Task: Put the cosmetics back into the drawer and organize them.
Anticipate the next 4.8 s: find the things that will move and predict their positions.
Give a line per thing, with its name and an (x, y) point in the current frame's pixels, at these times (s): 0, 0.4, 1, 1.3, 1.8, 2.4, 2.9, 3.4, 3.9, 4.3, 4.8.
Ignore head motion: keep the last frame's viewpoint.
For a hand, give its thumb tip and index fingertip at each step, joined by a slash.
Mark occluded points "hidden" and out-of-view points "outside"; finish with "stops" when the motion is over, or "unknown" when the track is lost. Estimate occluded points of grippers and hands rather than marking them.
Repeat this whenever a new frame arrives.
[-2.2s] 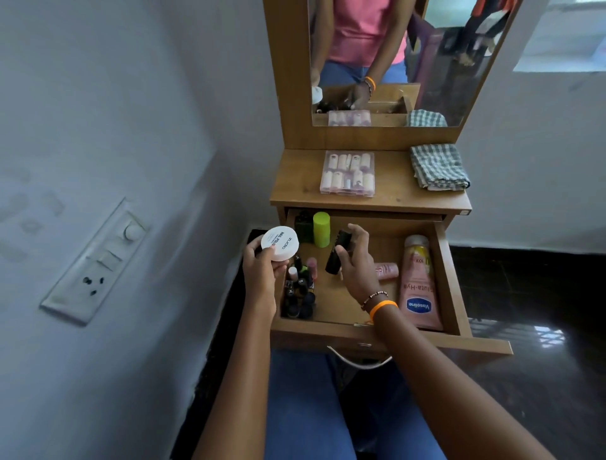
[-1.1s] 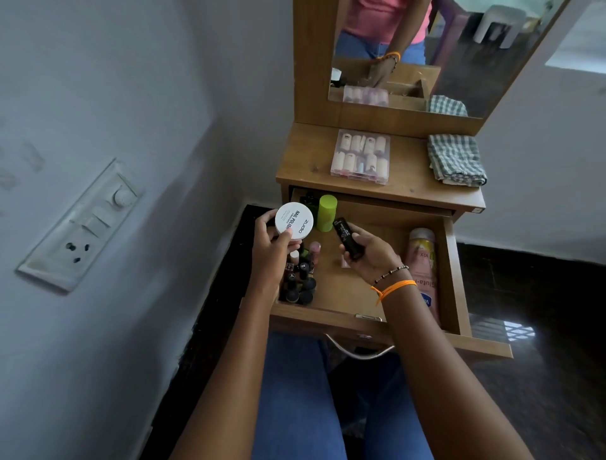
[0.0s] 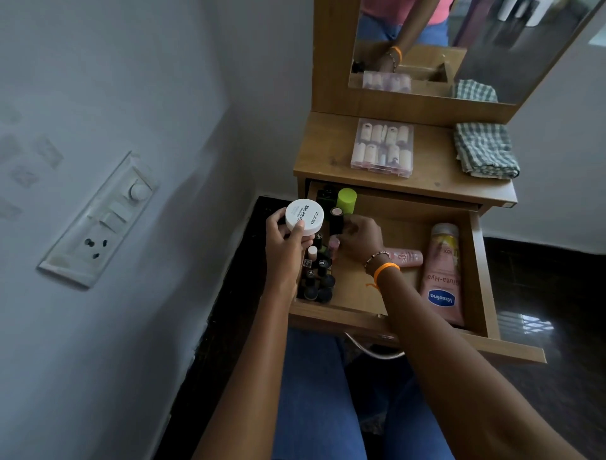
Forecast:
round white nail polish remover jar: (305, 216) (304, 217) (310, 218) (326, 216) (375, 224) (341, 232) (335, 234) (392, 227) (402, 231) (398, 233) (420, 243)
black makeup stick with beige end: (336, 222) (326, 217) (321, 211) stops
small pink bottle with pale cap: (398, 257) (398, 257) (398, 257) (398, 257) (398, 257) (398, 257) (398, 257) (398, 257) (408, 253) (403, 269) (393, 237)
left hand: (300, 222)/(288, 209) (299, 221)/(289, 210) (304, 224)/(294, 210) (316, 222)/(309, 200) (313, 232)/(323, 226) (322, 239)/(331, 233) (315, 239)/(324, 228) (358, 239)/(366, 232) (364, 250)/(371, 240) (370, 266)/(381, 252) (370, 234)/(376, 231)
right hand: (333, 241)/(339, 224) (325, 233)/(336, 229) (331, 228)/(329, 227) (350, 207)/(337, 216) (382, 222)/(387, 223) (348, 235)/(360, 228) (343, 236)/(355, 236) (398, 232)/(400, 236) (423, 232)/(413, 219) (394, 243)/(386, 222) (417, 254)/(415, 223)

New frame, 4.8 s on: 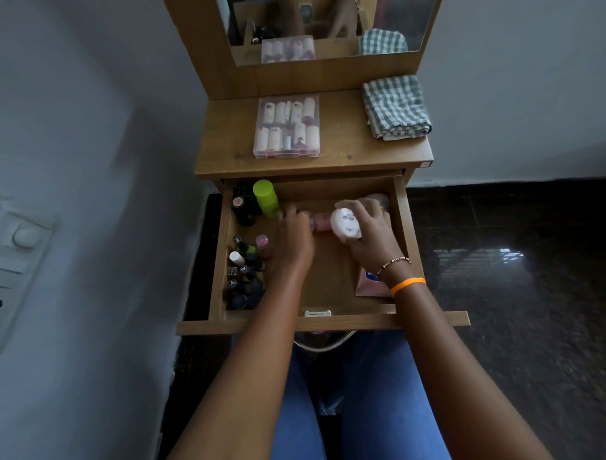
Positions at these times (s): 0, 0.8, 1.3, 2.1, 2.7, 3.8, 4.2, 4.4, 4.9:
round white nail polish remover jar: (346, 224) (339, 229) (343, 228) (340, 228) (336, 229) (337, 236) stops
small pink bottle with pale cap: (320, 222) (333, 205) (326, 206) stops
clear plastic case of pale pink tubes: (287, 126) (287, 126) (287, 126) (287, 126) (287, 126) (301, 151) (311, 208) (314, 227) (312, 264)
left hand: (300, 222)/(308, 216) (299, 219)/(313, 208) (339, 251)/(336, 220) (335, 247)/(330, 217) (312, 242)/(310, 208) (289, 208)/(294, 204) (292, 225)/(293, 213) (287, 235)/(292, 224) (282, 250)/(275, 229)
right hand: (345, 235)/(338, 203) (351, 237)/(335, 218) (368, 232)/(375, 202) (358, 233)/(372, 193) (336, 241)/(329, 222) (307, 176)/(312, 169) (315, 253)/(321, 229) (349, 228)/(348, 215) (361, 264)/(345, 254)

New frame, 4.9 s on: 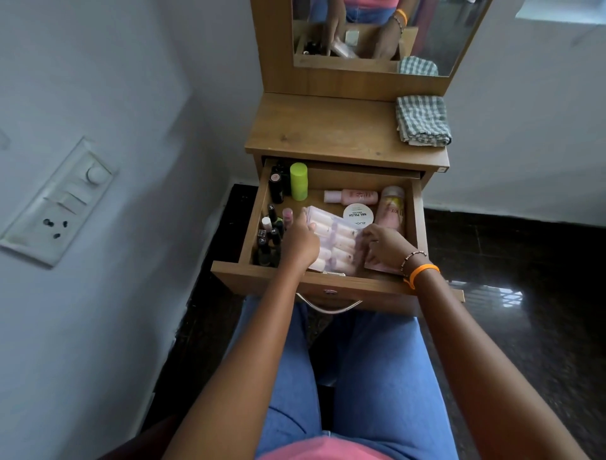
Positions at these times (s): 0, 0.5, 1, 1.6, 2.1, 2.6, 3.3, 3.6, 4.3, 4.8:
round white nail polish remover jar: (358, 216) (358, 216) (358, 216) (359, 209) (385, 192) (384, 188) (356, 200) stops
small pink bottle with pale cap: (351, 196) (351, 196) (351, 196) (351, 196) (347, 198) (346, 208) (340, 222) (339, 222) (346, 220) (346, 220)
clear plastic case of pale pink tubes: (331, 241) (333, 247) (335, 252) stops
left hand: (309, 221)/(304, 205) (307, 235)/(300, 221) (312, 248)/(305, 236) (329, 267)/(313, 221) (344, 216)/(358, 191) (344, 226)/(354, 204) (332, 235)/(327, 203) (330, 233)/(322, 206) (335, 267)/(320, 217) (331, 269)/(323, 213)
right hand: (374, 248)/(361, 238) (365, 252)/(364, 236) (369, 220)/(370, 207) (348, 214)/(370, 197) (372, 202)/(396, 181) (373, 200)/(392, 175) (355, 211)/(361, 189) (362, 212)/(362, 197) (381, 239)/(387, 203) (381, 242)/(384, 203)

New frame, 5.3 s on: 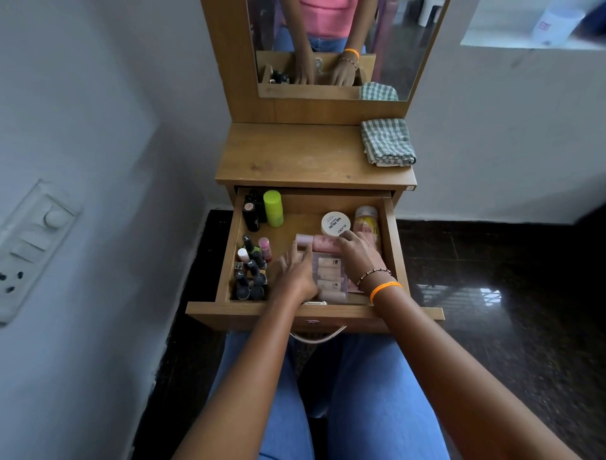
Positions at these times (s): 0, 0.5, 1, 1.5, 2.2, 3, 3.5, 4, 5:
left hand: (313, 289)/(307, 241) (305, 256)/(299, 224) (241, 272)/(244, 267) (229, 258)/(235, 253) (227, 264)/(239, 251) (223, 250)/(231, 249) (225, 248)/(235, 246) (229, 263)/(235, 259) (231, 255)/(237, 254)
right hand: (351, 251)/(338, 242) (348, 247)/(333, 236) (274, 286)/(271, 282) (251, 258)/(248, 251) (268, 263)/(254, 259) (283, 259)/(274, 261) (260, 243)/(253, 235) (259, 246)/(246, 242) (289, 260)/(283, 263)

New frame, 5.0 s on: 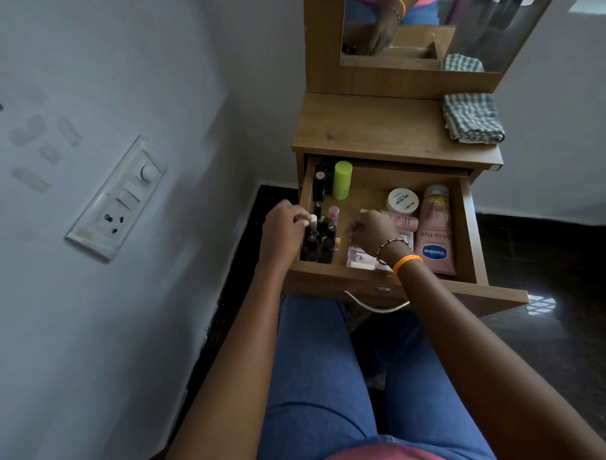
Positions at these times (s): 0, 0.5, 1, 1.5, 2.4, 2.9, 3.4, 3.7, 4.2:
left hand: (304, 219)/(310, 219) (310, 231)/(313, 227) (297, 222)/(309, 223) (299, 223)/(310, 214) (317, 208)/(317, 200) (311, 227)/(310, 228) (314, 226)/(310, 233) (310, 222)/(307, 229) (307, 223)/(306, 228)
right hand: (358, 231)/(350, 233) (340, 235)/(337, 237) (335, 237)/(333, 242) (345, 235)/(331, 228) (347, 230)/(335, 218) (337, 246)/(331, 245) (336, 249)/(335, 253) (348, 236)/(345, 233) (339, 223)/(339, 219)

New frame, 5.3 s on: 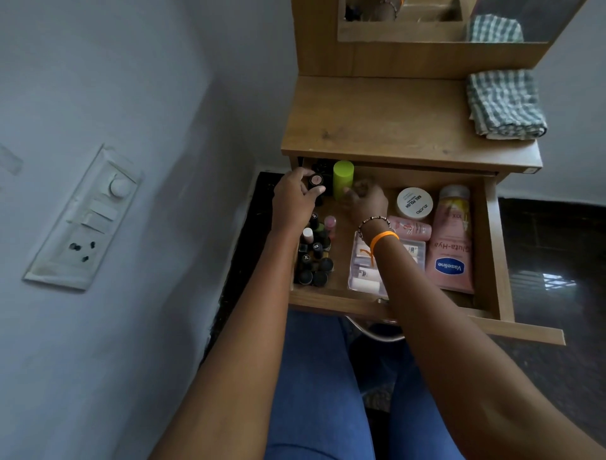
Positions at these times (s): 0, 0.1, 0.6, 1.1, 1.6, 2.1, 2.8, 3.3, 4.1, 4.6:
black makeup stick with beige end: (316, 189) (317, 189) (316, 193) (333, 208) (315, 214) stops
small pink bottle with pale cap: (403, 228) (403, 228) (403, 228) (403, 228) (403, 228) (403, 228) (403, 228) (403, 228) (403, 228) (390, 228)
left hand: (319, 185)/(313, 175) (318, 185)/(312, 175) (315, 188)/(316, 181) (309, 200)/(319, 184) (299, 213)/(312, 194) (293, 219)/(306, 197) (291, 220)/(298, 197) (306, 254)/(302, 256) (315, 258)/(303, 250) (371, 263)/(367, 257)
right hand: (342, 192)/(350, 192) (342, 191)/(350, 190) (356, 207)/(343, 201) (335, 222)/(333, 200) (336, 224)/(324, 211) (343, 229)/(328, 228) (341, 230)/(331, 228) (340, 268)/(333, 271) (349, 256)/(340, 256) (396, 233)/(385, 220)

